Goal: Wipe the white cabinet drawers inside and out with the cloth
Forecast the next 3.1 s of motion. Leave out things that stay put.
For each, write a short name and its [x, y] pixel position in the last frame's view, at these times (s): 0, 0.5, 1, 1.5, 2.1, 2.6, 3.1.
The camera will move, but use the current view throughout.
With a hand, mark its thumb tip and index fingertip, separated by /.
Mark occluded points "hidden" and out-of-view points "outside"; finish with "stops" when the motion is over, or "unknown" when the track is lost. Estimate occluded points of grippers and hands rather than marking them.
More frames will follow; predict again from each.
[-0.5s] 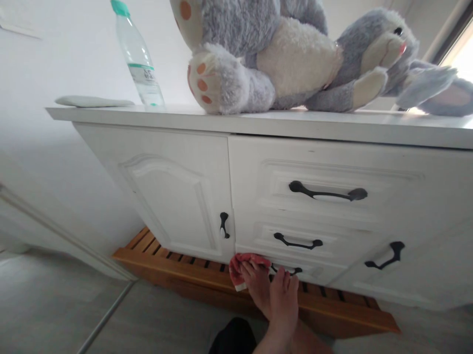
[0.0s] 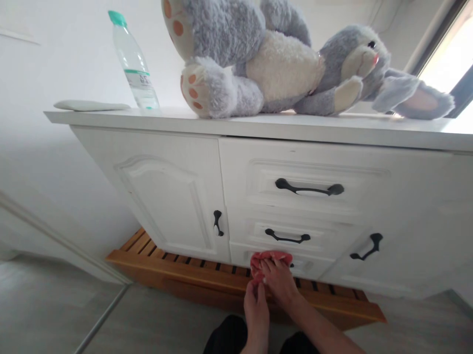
red patterned cloth: [268, 264] [307, 271] [293, 281] hidden hidden [303, 271] [280, 272]
left hand: [263, 280]/[265, 283] [271, 262]/[273, 269] [272, 263]/[269, 266] unknown
right hand: [266, 273]/[261, 264] [310, 281]/[296, 269] [291, 289]/[279, 279] unknown

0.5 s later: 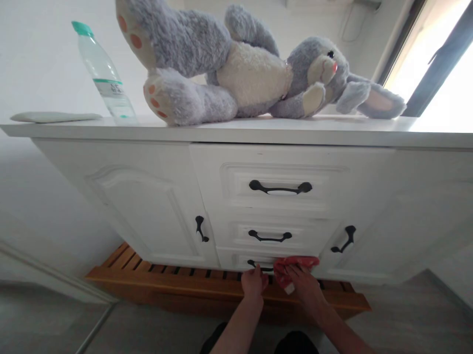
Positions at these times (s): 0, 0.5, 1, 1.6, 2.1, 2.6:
red patterned cloth: [293, 268] [281, 280] hidden hidden [288, 269] [267, 272]
right hand: [296, 277]/[283, 268] [279, 288]/[268, 279] unknown

